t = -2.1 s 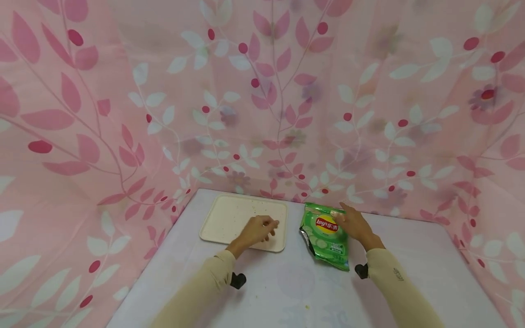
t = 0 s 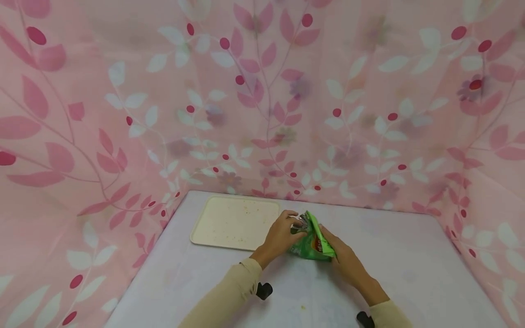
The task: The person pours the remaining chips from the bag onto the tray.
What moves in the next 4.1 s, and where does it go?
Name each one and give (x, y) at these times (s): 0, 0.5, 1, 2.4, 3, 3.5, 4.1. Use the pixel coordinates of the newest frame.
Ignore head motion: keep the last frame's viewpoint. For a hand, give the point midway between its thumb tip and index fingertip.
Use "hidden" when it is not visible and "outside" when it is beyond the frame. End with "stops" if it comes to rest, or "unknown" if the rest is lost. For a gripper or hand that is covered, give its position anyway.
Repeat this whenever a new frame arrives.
green Lay's chip bag: (314, 239) (318, 237) (318, 240) (314, 247) (319, 237) (312, 218) (277, 192)
left hand: (304, 233) (305, 230) (312, 227) (269, 228) (190, 230) (192, 234) (193, 234)
right hand: (324, 241) (332, 241) (327, 244) (322, 253) (326, 238) (316, 214) (283, 189)

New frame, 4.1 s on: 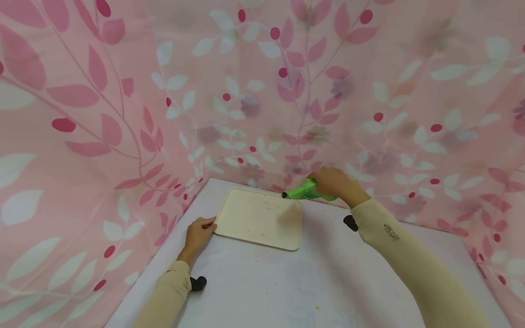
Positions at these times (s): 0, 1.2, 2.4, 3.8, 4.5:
green Lay's chip bag: (307, 190) (296, 194) (295, 196) (301, 202) (304, 205)
right hand: (312, 188) (300, 188) (301, 189) (312, 194) (306, 200)

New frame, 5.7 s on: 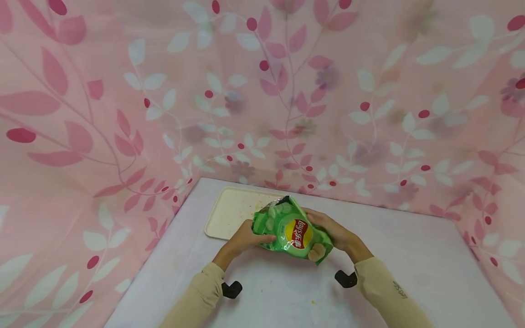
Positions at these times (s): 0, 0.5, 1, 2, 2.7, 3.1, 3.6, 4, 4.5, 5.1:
green Lay's chip bag: (291, 231) (294, 242) (295, 248) (291, 233) (287, 217) (288, 218) (303, 222) (308, 218) (321, 219) (310, 213)
left hand: (272, 234) (271, 235) (271, 242) (264, 240) (264, 232) (265, 231) (275, 232) (270, 230) (211, 221) (207, 225)
right hand: (299, 215) (296, 228) (300, 257) unknown

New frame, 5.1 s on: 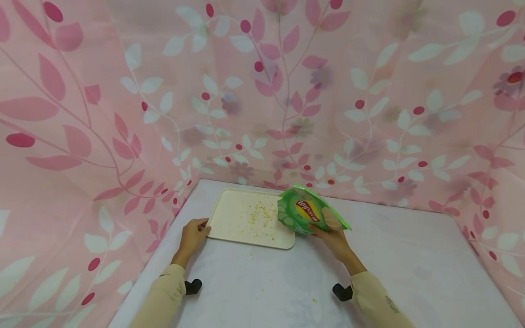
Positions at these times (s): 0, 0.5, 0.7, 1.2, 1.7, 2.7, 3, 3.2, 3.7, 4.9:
green Lay's chip bag: (308, 211) (307, 216) (303, 218) (300, 201) (297, 193) (290, 199) (284, 206) (287, 202) (286, 203) (276, 212)
right hand: (311, 218) (306, 223) (304, 225) (302, 208) (300, 200) (294, 207) stops

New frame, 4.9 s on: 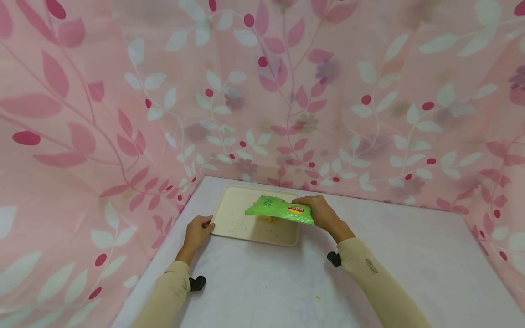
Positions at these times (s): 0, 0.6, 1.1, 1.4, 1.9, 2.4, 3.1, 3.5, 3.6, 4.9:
green Lay's chip bag: (280, 210) (279, 202) (278, 207) (283, 197) (287, 193) (286, 192) (278, 199) (279, 192) (278, 200) (281, 191)

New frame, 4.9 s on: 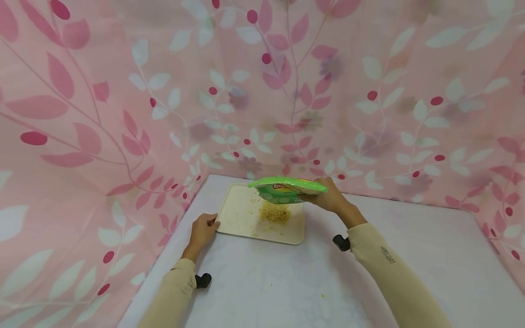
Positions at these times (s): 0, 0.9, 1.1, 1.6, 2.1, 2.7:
green Lay's chip bag: (285, 190) (285, 193) (287, 183) (287, 182) (285, 177) (282, 192)

